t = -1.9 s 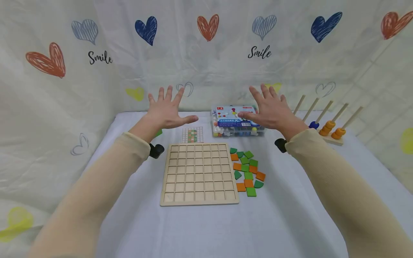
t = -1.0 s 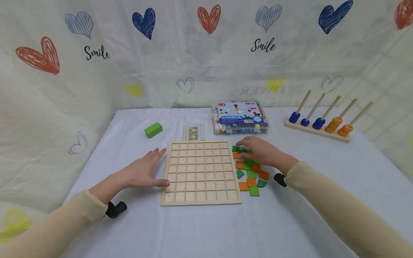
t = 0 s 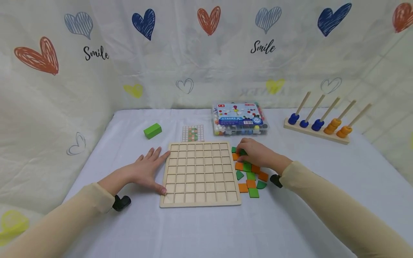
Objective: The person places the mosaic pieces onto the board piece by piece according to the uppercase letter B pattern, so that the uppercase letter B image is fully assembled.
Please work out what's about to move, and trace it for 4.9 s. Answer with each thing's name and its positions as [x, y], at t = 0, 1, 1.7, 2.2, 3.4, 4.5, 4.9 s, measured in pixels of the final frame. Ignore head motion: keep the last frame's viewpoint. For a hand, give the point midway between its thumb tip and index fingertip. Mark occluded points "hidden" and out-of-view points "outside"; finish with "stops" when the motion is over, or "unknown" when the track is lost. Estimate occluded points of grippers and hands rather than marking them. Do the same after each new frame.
orange square tile: [236, 156] [218, 144] [193, 152] stops
right hand: [242, 158] [225, 145] [199, 153] [197, 155] [198, 152] [251, 149] [255, 153]

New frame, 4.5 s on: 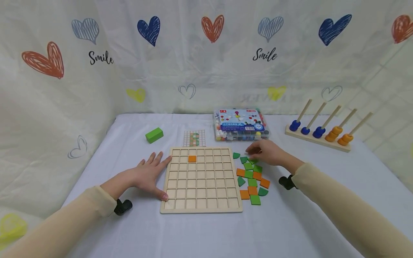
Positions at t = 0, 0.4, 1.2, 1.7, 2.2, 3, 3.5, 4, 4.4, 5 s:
light green square tile: [253, 161] [252, 160] [253, 159] [252, 155] [234, 150] [202, 158] stops
right hand: [253, 155] [257, 159] [259, 160] [259, 156] [240, 151] [208, 159] [206, 161] [206, 160] stops

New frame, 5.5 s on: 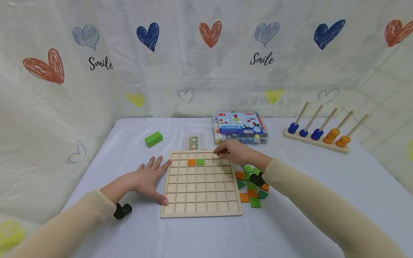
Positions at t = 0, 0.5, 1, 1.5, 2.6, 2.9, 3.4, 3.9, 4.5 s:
dark green quarter-circle tile: [235, 159] [235, 159] [235, 159] [235, 159] [227, 153] [215, 157] [208, 162] stops
right hand: [222, 155] [248, 158] [241, 160] [238, 162] [231, 151] [220, 155] [212, 161] [212, 162] [216, 160]

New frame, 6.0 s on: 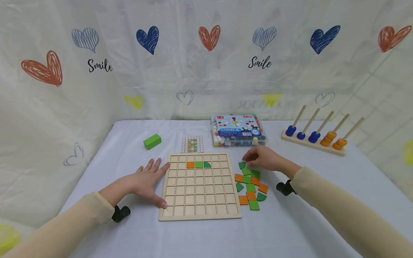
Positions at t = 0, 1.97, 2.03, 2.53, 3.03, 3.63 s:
orange square tile: [255, 181] [255, 179] [255, 179] [256, 176] [245, 166] [213, 169]
right hand: [250, 163] [258, 180] [258, 180] [260, 179] [249, 168] [218, 171]

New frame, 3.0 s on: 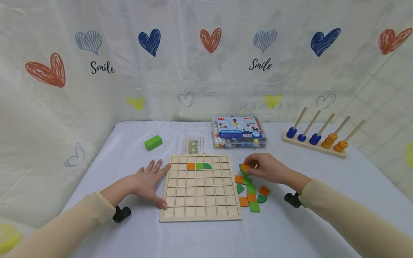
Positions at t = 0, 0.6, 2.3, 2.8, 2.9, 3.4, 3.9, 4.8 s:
orange square tile: [245, 168] [213, 170] [209, 174] stops
right hand: [250, 170] [218, 173] [216, 174] [223, 171] [228, 170] [254, 171] [264, 179] [263, 178]

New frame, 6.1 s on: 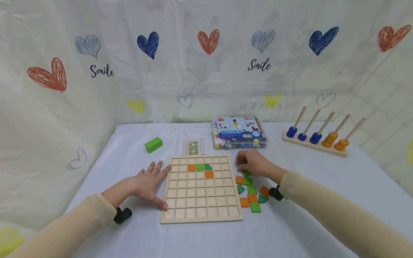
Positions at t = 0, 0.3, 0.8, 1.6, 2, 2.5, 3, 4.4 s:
dark green quarter-circle tile: [242, 163] [236, 163] [220, 174] [209, 182] stops
right hand: [242, 168] [240, 163] [225, 174] [215, 181] [215, 182] [216, 183] [217, 182] [264, 173]

